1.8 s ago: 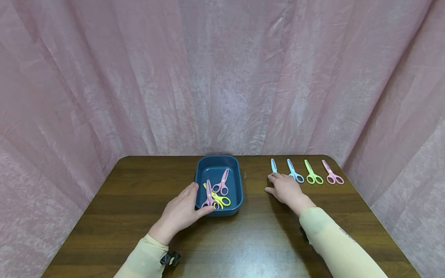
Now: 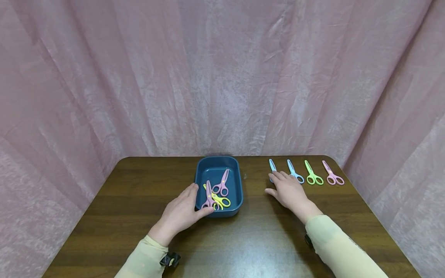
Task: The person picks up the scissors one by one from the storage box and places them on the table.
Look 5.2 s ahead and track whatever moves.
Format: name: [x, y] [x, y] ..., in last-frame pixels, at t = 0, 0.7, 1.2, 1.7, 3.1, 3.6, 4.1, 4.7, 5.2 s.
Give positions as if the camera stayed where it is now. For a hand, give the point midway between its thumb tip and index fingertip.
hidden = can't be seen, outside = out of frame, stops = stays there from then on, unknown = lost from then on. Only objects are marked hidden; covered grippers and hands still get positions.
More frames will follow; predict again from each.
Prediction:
right hand: [265, 182] [248, 184] [231, 189] [220, 195] [214, 191] stops

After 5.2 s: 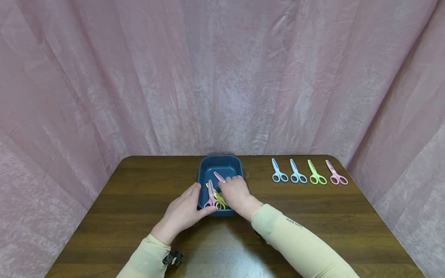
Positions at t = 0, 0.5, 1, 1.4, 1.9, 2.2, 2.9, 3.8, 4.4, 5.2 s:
pink scissors: [222, 180] [223, 180] [222, 181] [221, 180] [222, 177] [225, 176] [238, 176] [263, 185] [264, 199] [265, 202]
right hand: [218, 189] [221, 193] [219, 191] [218, 191] [218, 189] [221, 189] [233, 190] [259, 199] [261, 212] [261, 217]

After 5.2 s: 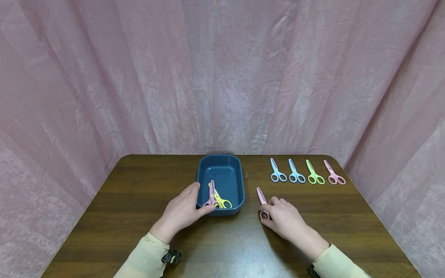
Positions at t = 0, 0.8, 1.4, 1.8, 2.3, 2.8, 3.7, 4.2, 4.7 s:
pink scissors: [264, 202] [264, 203] [264, 203] [264, 202] [263, 196] [262, 188] [260, 177] [259, 172] [260, 170]
right hand: [260, 216] [258, 226] [258, 226] [257, 223] [256, 215] [254, 207] [251, 193] [250, 187] [251, 184]

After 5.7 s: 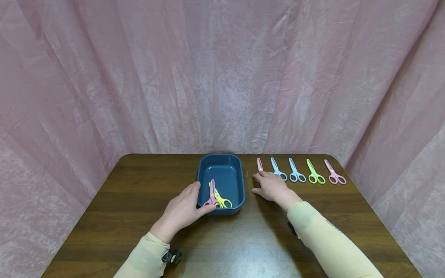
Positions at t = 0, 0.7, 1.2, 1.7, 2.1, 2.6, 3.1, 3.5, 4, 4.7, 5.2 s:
right hand: [251, 183] [251, 182] [253, 183] [255, 184] [253, 184] [239, 187] [223, 191] [216, 194] [216, 198] stops

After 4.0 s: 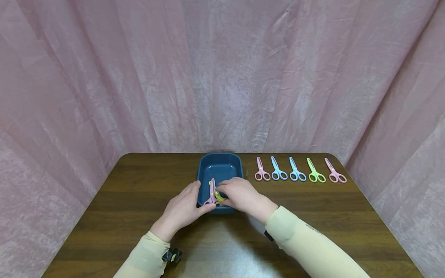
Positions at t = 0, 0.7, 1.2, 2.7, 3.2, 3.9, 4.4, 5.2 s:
pink scissors: [213, 196] [213, 196] [213, 194] [213, 184] [215, 181] [214, 182] [214, 181] [223, 179]
yellow scissors: [218, 197] [219, 197] [220, 197] hidden [215, 178] [221, 182] stops
right hand: [216, 198] [218, 202] [217, 200] [206, 196] [210, 194] [211, 194] [212, 193] [218, 192]

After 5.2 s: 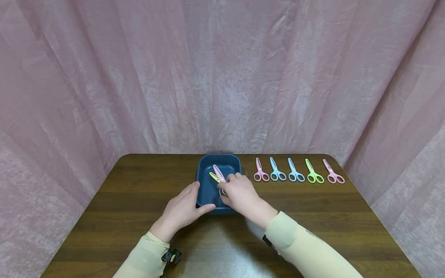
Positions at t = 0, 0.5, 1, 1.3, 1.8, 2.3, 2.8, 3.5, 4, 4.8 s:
pink scissors: [222, 179] [232, 179] [245, 183] [256, 186] [268, 193] [271, 199] [272, 200] [272, 201] [273, 203] [278, 203]
right hand: [218, 192] [229, 194] [241, 196] [252, 200] [265, 207] [267, 211] [268, 213] [267, 216] [267, 224] [271, 224]

